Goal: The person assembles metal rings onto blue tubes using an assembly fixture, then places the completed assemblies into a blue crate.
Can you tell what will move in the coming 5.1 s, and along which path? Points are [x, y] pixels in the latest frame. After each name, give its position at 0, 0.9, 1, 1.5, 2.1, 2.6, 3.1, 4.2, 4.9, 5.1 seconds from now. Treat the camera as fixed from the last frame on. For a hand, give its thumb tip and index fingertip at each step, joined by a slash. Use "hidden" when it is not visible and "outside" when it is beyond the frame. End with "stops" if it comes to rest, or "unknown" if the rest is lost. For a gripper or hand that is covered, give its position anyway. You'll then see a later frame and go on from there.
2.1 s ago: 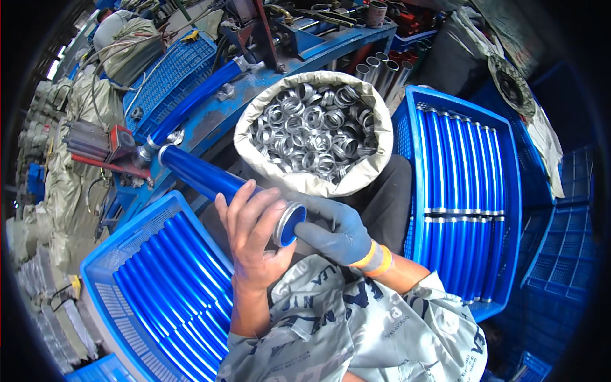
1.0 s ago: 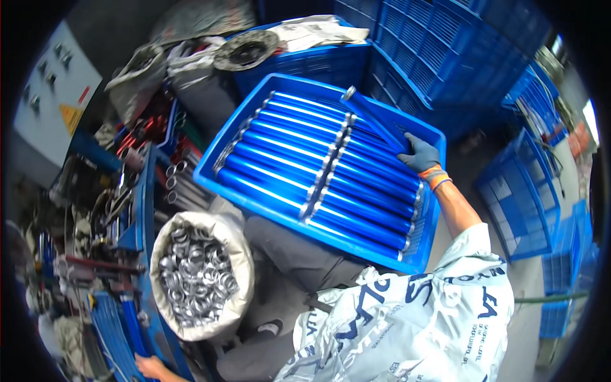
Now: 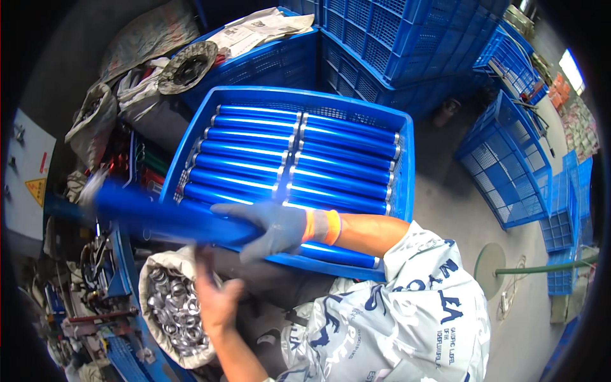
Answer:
blue tube with metal end rings: [180, 222] [324, 185] hidden hidden hidden hidden hidden hidden hidden hidden
white sack of metal rings: [179, 308] [179, 308] [179, 308] [179, 308] [184, 315] [177, 315] [181, 330] [188, 309] [189, 315] [185, 316]
left hand: [229, 285]/[192, 245] [240, 319]/[224, 308] [250, 315]/[234, 304] [249, 359]/[241, 361] [172, 357]/[175, 357] [170, 368]/[171, 360] [200, 376]/[200, 371] [222, 366]/[210, 354] [190, 353]/[189, 359] [179, 366]/[177, 362]
right hand: [254, 245]/[234, 196] [279, 202]/[275, 188] [233, 239]/[224, 229] [199, 329]/[177, 317] [171, 261]/[170, 254] [161, 253]/[162, 247] [193, 290]/[198, 286] [220, 285]/[214, 288] [160, 266]/[165, 256] [149, 245]/[156, 246]

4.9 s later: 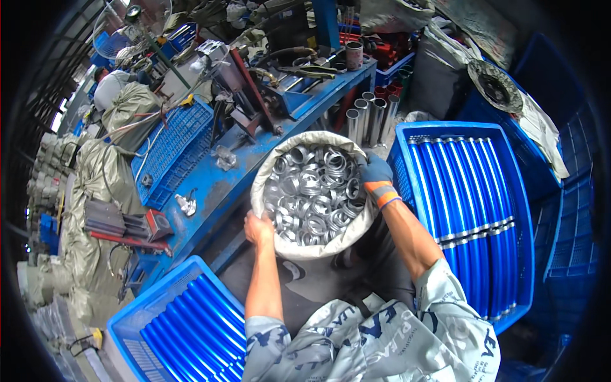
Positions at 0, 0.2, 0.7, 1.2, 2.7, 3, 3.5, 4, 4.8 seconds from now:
blue tube: hidden hidden hidden hidden hidden [269, 366] outside [232, 309] [249, 273]
silver metal ring: hidden hidden hidden hidden hidden hidden hidden [309, 206] [323, 209]
left hand: [268, 207]/[257, 207] [247, 201]/[248, 196] [260, 193]/[245, 191] [251, 181]/[254, 187] [279, 249]/[285, 243] [280, 275]/[268, 270] [291, 368]/[277, 374] [254, 317]/[229, 299] [267, 284]/[244, 256]
right hand: [365, 153]/[371, 153] [380, 134]/[376, 139] [352, 139]/[363, 120] [345, 136]/[348, 133] [397, 168]/[398, 155] [337, 207]/[329, 178] [342, 183]/[328, 173] [322, 199]/[306, 208] [334, 203]/[308, 203]

